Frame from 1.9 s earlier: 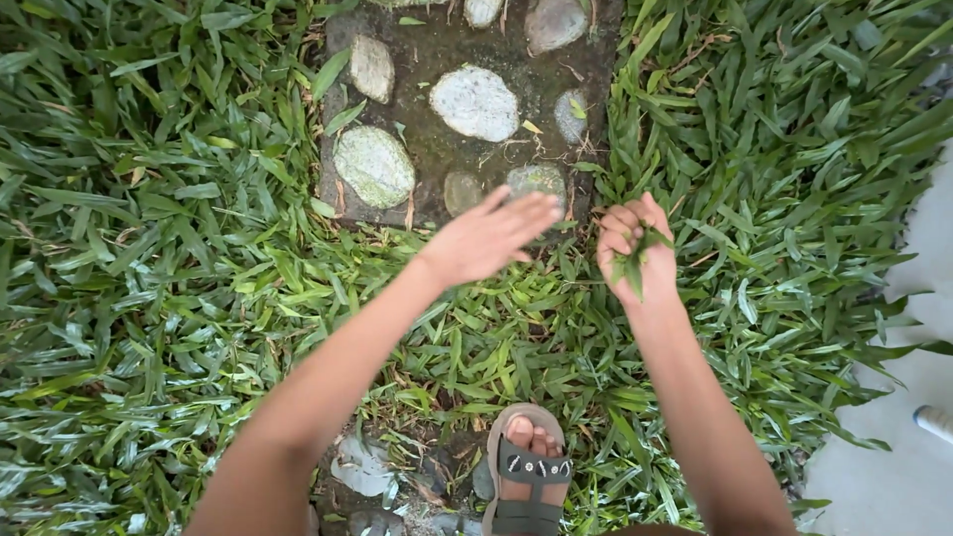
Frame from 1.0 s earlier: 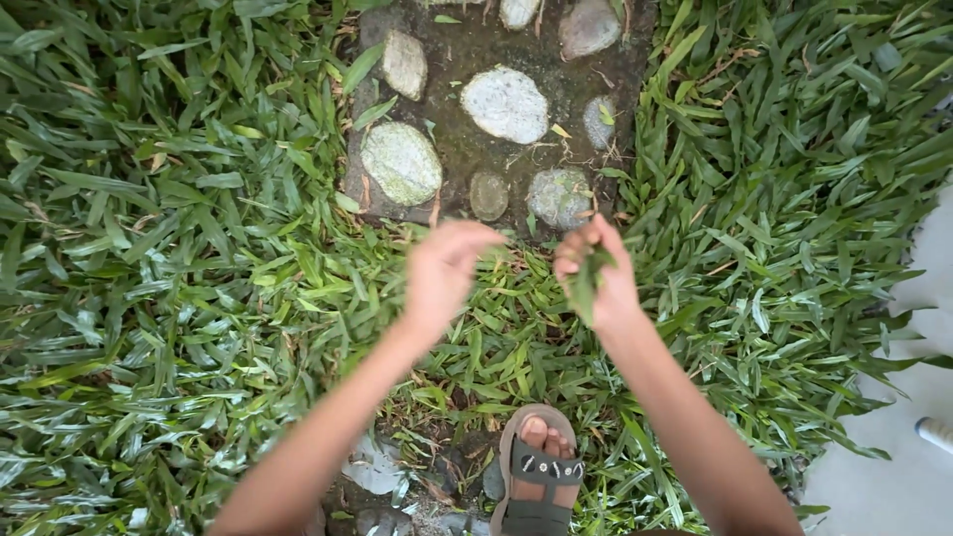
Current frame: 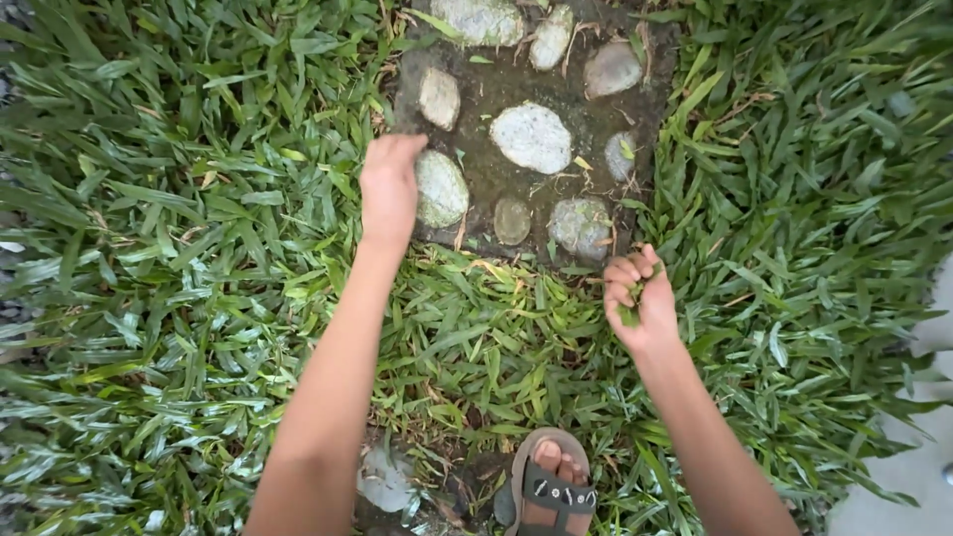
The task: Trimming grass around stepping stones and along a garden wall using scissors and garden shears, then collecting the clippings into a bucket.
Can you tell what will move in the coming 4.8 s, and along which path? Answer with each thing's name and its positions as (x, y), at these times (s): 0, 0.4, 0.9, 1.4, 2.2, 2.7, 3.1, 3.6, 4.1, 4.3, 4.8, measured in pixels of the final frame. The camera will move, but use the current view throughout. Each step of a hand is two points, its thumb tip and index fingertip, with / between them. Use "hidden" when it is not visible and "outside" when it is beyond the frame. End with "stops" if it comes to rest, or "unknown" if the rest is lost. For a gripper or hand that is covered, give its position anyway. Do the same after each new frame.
bunch of grass clippings: (634, 295) (628, 298) (614, 302) (598, 408) hidden hidden hidden hidden outside outside outside
left hand: (416, 148)/(424, 134) (461, 44)/(457, 29) (504, 168)/(526, 167) (599, 448)/(591, 434) unknown
right hand: (647, 249)/(646, 276) (641, 246)/(639, 273) (639, 245)/(628, 278) (638, 348)/(614, 379) unknown

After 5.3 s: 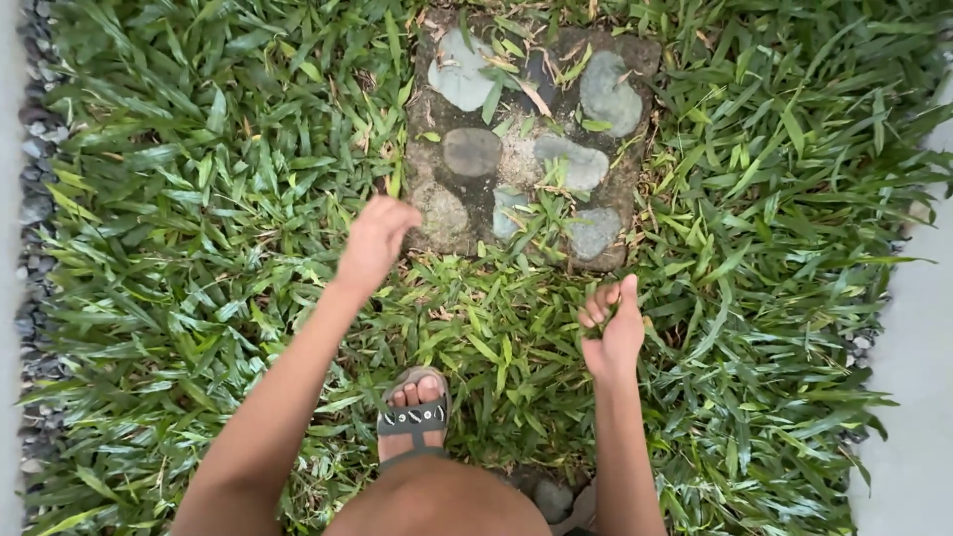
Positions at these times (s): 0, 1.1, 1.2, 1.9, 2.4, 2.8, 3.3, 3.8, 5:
bunch of grass clippings: (603, 314) (592, 328) (597, 330) (603, 340) (615, 355) (590, 328) (593, 332) (588, 342) (600, 343)
left hand: (416, 221)/(419, 219) (399, 187)/(399, 178) (387, 185)/(388, 187) (573, 248)/(571, 175) (529, 100)/(534, 53) (549, 119)/(553, 91) (603, 135)/(606, 136) (508, 22)/(507, 22) (568, 242)/(572, 203)
right hand: (638, 279)/(616, 302) (624, 292)/(603, 314) (630, 293)/(608, 315) (645, 307)/(622, 328) (657, 323)/(635, 345) (632, 290)/(611, 314) (631, 296)/(610, 320) (626, 307)/(606, 329) (641, 310)/(618, 332)

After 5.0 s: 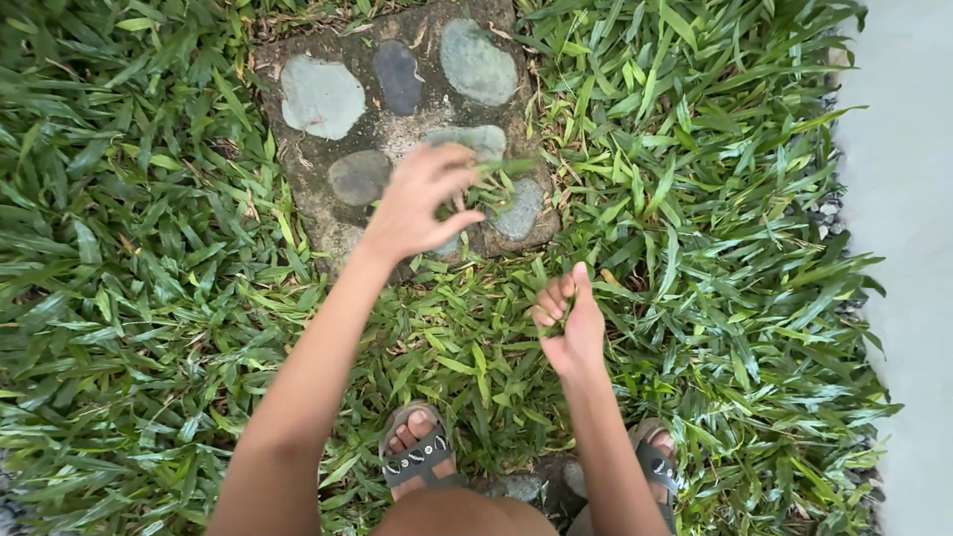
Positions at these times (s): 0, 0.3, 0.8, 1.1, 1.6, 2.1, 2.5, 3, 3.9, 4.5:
bunch of grass clippings: (558, 314) (563, 303) (561, 307) (561, 265) (564, 274) (564, 296) (600, 321) (596, 325) (526, 319) (445, 325)
left hand: (486, 230)/(477, 188) (490, 232)/(426, 130) (551, 196)/(552, 138) (522, 187)/(537, 176) (566, 260)/(570, 242) (515, 244)/(515, 194) (524, 214)/(480, 165) (463, 290)/(478, 270) (522, 341)/(529, 328) (428, 329)/(407, 280)
right hand: (586, 266)/(571, 297) (595, 255)/(579, 285) (591, 260)/(574, 290) (600, 226)/(576, 248) (576, 220)/(543, 213) (584, 246)/(569, 253) (616, 265)/(614, 295) (610, 269)/(610, 298) (530, 279)/(512, 297) (458, 273)/(445, 289)

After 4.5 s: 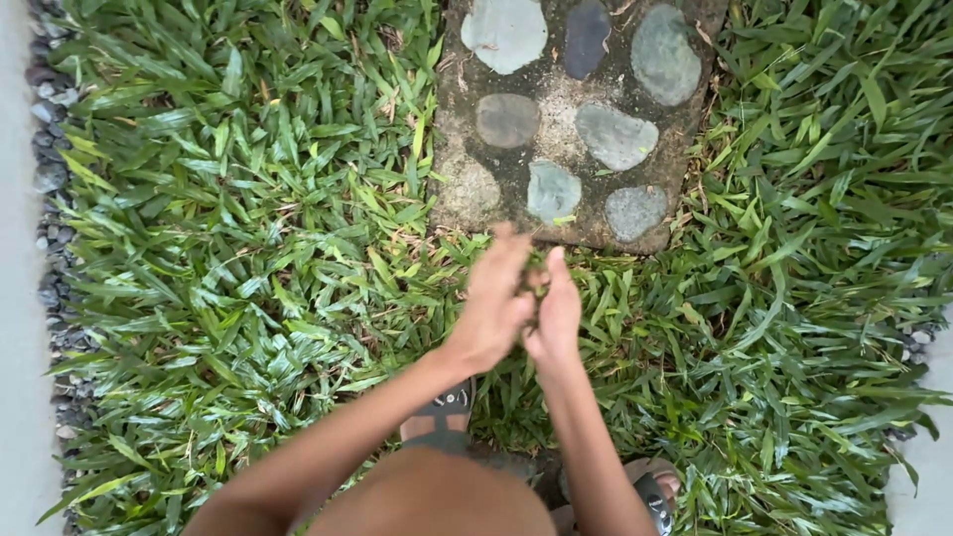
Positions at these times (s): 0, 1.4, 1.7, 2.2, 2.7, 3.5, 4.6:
bunch of grass clippings: (535, 295) outside outside outside outside outside outside
left hand: (525, 291)/(517, 238) outside outside outside (487, 529)/(475, 489) outside outside
right hand: (569, 251)/(550, 261) outside outside outside outside outside outside

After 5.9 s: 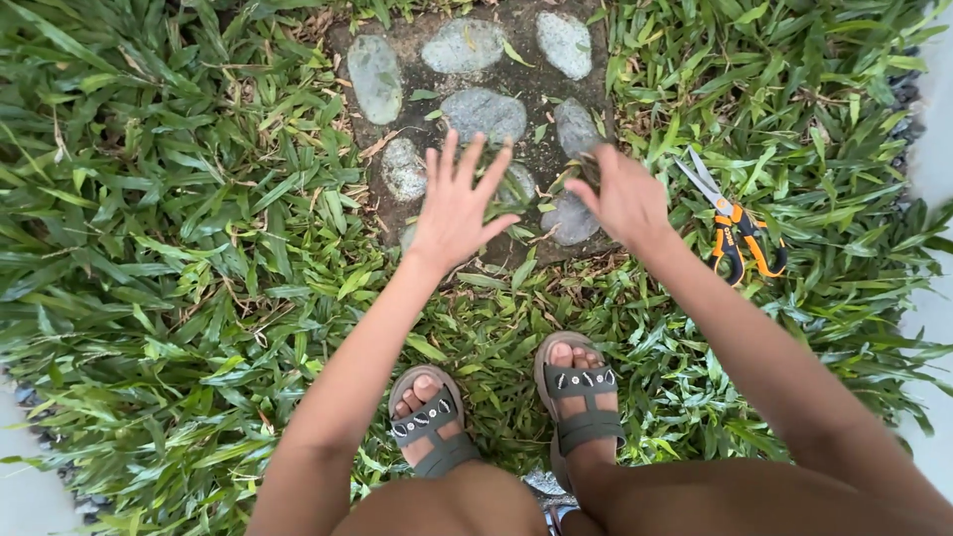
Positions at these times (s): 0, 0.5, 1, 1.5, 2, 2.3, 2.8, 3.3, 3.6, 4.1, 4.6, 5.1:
bunch of grass clippings: hidden (582, 185) (590, 200) (615, 191) (607, 212) (600, 235) (570, 269) (602, 239) (597, 252) (575, 243) (554, 233) (525, 296)
left hand: (521, 220)/(504, 147) (451, 174)/(456, 158) (527, 235)/(496, 184) (549, 235)/(552, 169) (534, 289)/(561, 258) (509, 247)/(523, 241) (550, 266)/(553, 229) (460, 297)/(449, 249) (416, 324)/(427, 296) (351, 297)/(360, 294) (420, 292)/(413, 292) (500, 260)/(510, 241)
right hand: (563, 180)/(592, 156) (566, 180)/(577, 191) (574, 197)/(588, 201) (606, 161)/(598, 159) (603, 195)/(596, 197) (591, 195)/(595, 195) (549, 221)/(529, 223) (605, 186)/(602, 221) (593, 204)/(595, 230) (526, 287)/(533, 276) (551, 242)/(553, 256) (513, 268)/(498, 273)

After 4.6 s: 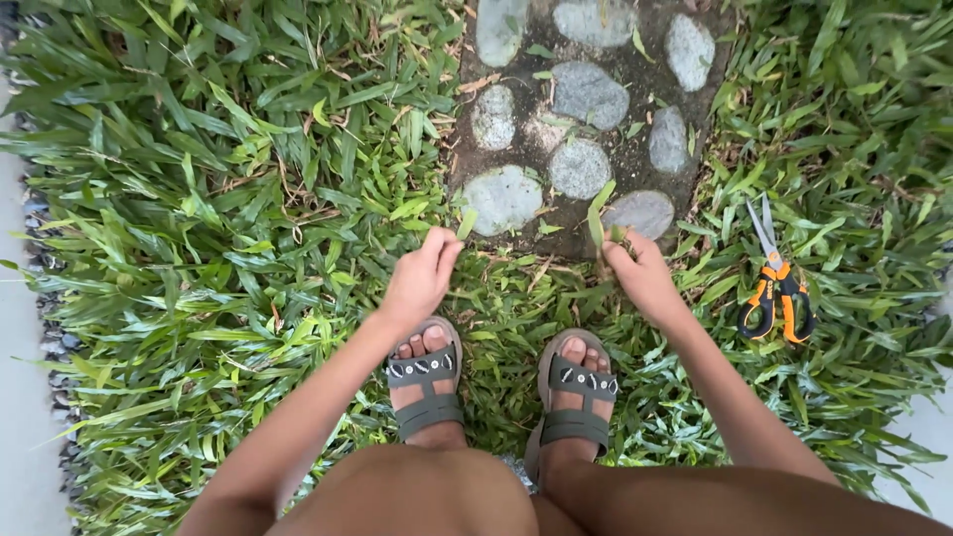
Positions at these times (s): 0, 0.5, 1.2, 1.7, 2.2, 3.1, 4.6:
bunch of grass clippings: (612, 238) (577, 284) (601, 191) hidden hidden hidden (528, 212)
left hand: (465, 251)/(457, 249) (571, 240)/(585, 226) (607, 178)/(615, 164) (563, 142)/(562, 133) (538, 241)/(561, 224) (597, 165)/(595, 126) (531, 173)/(541, 176)
right hand: (606, 245)/(602, 259) (570, 255)/(553, 256) (624, 182)/(576, 168) (678, 207)/(681, 182) (611, 229)/(621, 187) (640, 149)/(653, 149) (552, 230)/(545, 206)

